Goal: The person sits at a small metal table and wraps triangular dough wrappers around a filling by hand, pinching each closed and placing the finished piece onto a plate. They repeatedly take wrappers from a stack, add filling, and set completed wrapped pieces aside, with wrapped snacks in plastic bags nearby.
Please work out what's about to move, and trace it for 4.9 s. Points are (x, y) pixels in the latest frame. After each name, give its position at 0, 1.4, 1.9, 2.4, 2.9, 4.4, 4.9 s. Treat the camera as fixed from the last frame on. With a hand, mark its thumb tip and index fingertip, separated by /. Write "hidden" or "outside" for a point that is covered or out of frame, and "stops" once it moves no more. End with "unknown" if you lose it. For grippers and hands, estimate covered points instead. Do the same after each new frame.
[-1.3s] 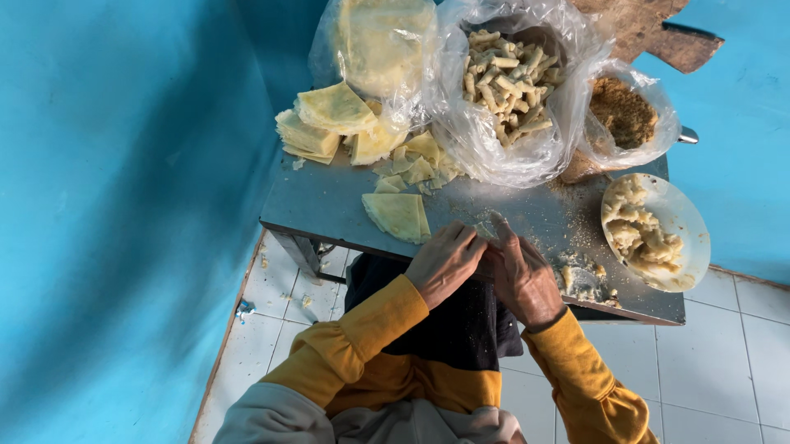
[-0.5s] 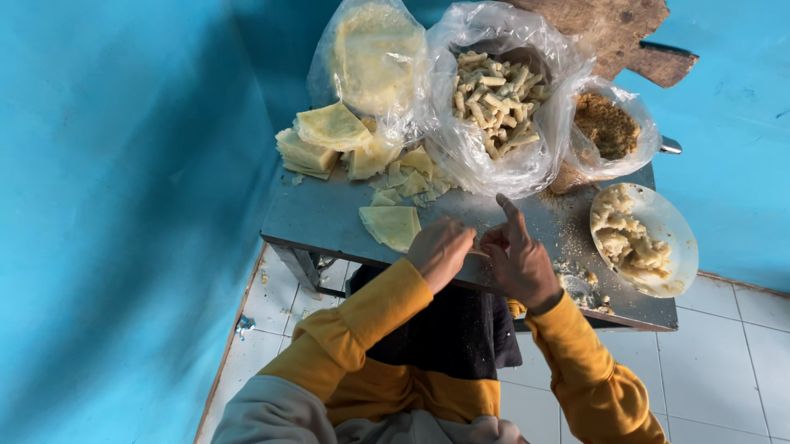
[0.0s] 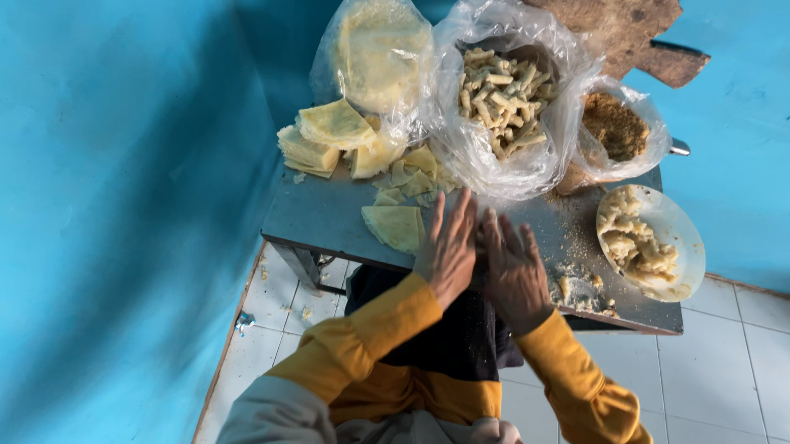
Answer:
triangular dough wrapper: hidden (403, 227) (421, 223) (572, 194) (489, 252) stops
left hand: (471, 257)/(465, 235) (393, 218)/(396, 207) (428, 203)/(428, 183) (422, 246)/(432, 225) (472, 275)/(472, 252) (486, 248)/(479, 248) (463, 260)/(472, 253)
right hand: (495, 256)/(490, 216) (442, 203)/(438, 167) (432, 237)/(474, 178) (564, 210)/(612, 176) (509, 270)/(524, 225) (503, 261)/(504, 228) (561, 272)/(550, 253)

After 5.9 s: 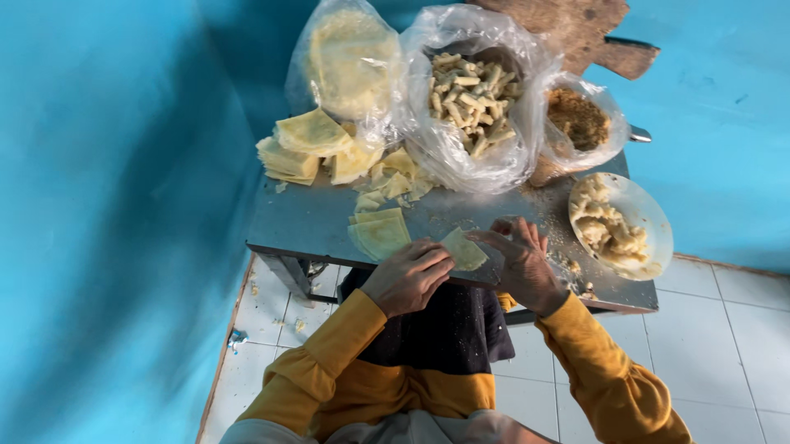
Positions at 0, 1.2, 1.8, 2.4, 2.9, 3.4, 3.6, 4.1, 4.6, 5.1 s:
left hand: (448, 278)/(452, 264) (446, 272)/(452, 258) (435, 257)/(430, 252) (450, 254)/(444, 251) (449, 271)/(454, 254) (449, 267)/(453, 255) (449, 267)/(454, 255) (447, 259)/(453, 249) (451, 246)/(454, 240) (446, 250)/(446, 244)
right hand: (472, 282)/(472, 238) (560, 111)/(544, 86) (481, 229)/(485, 204) (492, 256)/(493, 238) (492, 257)/(491, 226) (492, 251)/(484, 220) (491, 253)/(478, 221) (468, 251)/(470, 207) (471, 245)/(470, 206) (472, 245)/(476, 205)

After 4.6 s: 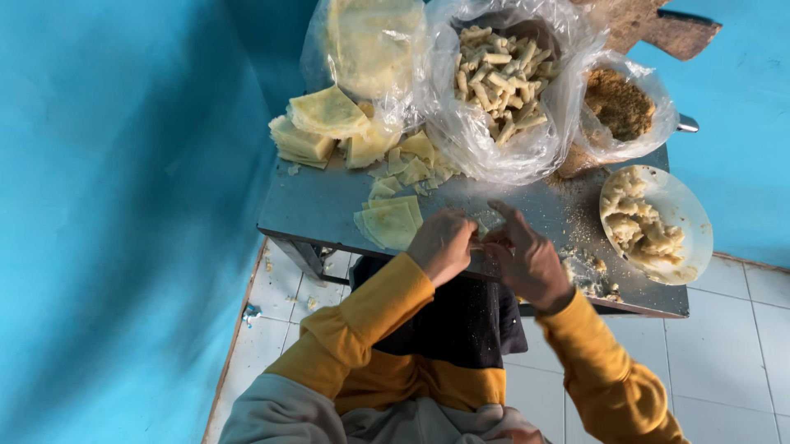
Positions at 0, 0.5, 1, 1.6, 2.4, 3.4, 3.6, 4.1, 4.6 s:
triangular dough wrapper: hidden hidden hidden hidden (437, 229) (470, 237) (509, 217) (490, 241) (480, 249)
triangular dough wrapper: hidden hidden hidden hidden hidden (463, 237) (429, 212) (398, 196) (398, 196)
left hand: (469, 238)/(472, 232) (463, 242)/(464, 236) (464, 258)/(461, 239) (407, 213)/(400, 190) (434, 205)/(433, 203) (455, 236)/(458, 201) (403, 207)/(407, 181) (462, 269)/(469, 257) (456, 268)/(458, 252)
right hand: (490, 239)/(492, 198) (492, 239)/(499, 199) (496, 241)/(491, 211) (491, 205)/(498, 163) (466, 233)/(509, 179) (485, 248)/(523, 204) (531, 225)/(571, 180) (516, 255)/(504, 213) (477, 271)/(468, 222)

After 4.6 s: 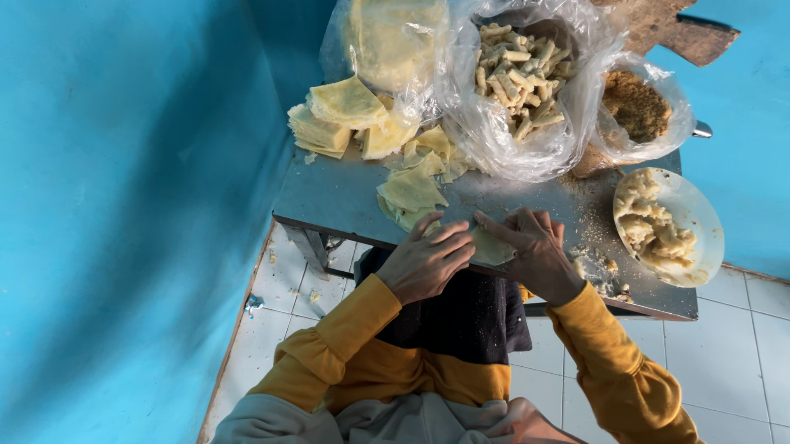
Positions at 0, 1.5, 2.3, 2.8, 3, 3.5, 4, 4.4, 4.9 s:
left hand: (467, 263)/(470, 247) (459, 263)/(468, 251) (463, 258)/(465, 246) (464, 249)/(458, 242) (461, 247)/(457, 241) (477, 245)/(471, 243) (472, 269)/(482, 248) (477, 263)/(475, 252) (471, 248)/(478, 233)
right hand: (487, 267)/(480, 218) (516, 242)/(494, 238) (623, 109)/(625, 79) (529, 222)/(531, 198) (482, 245)/(482, 234) (522, 236)/(523, 224) (517, 247)/(516, 215) (501, 267)/(504, 227) (493, 235)/(495, 191)

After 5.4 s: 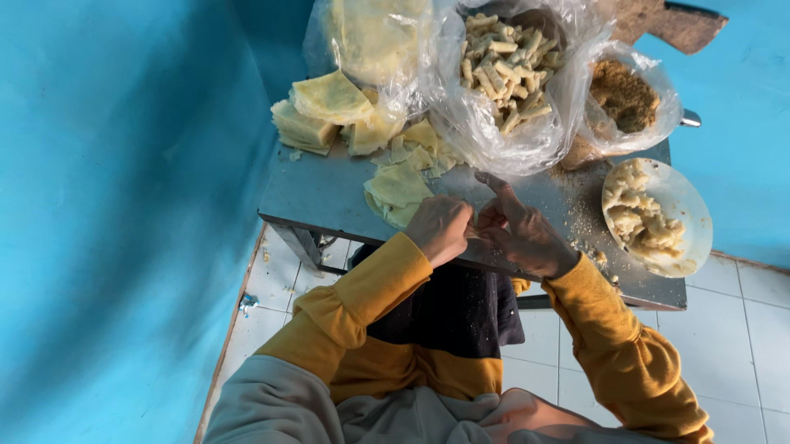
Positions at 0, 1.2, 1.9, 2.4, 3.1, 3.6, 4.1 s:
triangular dough wrapper: (473, 231) (474, 212) hidden hidden hidden hidden hidden
triangular dough wrapper: (399, 186) (399, 186) (393, 186) (473, 227) (481, 236) stops
left hand: (463, 225)/(465, 221) (481, 212)/(467, 169) (427, 250)/(430, 227) (456, 262)/(458, 240) (459, 265)/(463, 247) stops
right hand: (486, 237)/(483, 184) (500, 238)/(486, 188) (430, 197)/(411, 162) (493, 254)/(490, 226) (610, 287)/(577, 260) (513, 243)/(493, 217) (504, 252)/(477, 221)

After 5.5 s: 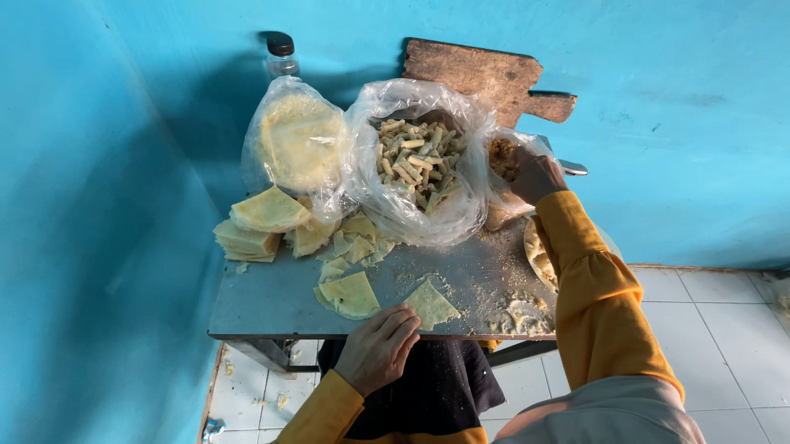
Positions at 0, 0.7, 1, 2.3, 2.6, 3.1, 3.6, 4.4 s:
triangular dough wrapper: (430, 306) (428, 307) (423, 305) (432, 302) (431, 294) (426, 290) (428, 290) hidden
left hand: (415, 336)/(416, 322) (403, 314)/(393, 308) (402, 312)/(395, 307) (420, 307)/(423, 293) (422, 311)/(424, 300) (422, 312)/(423, 299) (419, 313)/(416, 297) (336, 285)/(336, 257)
right hand: (508, 170)/(499, 145) (431, 284)/(436, 255) (454, 319)/(439, 302) (435, 296)/(428, 253) (442, 303)/(440, 274) (443, 305)/(433, 278) (441, 299)/(435, 275) (469, 216)/(485, 191)

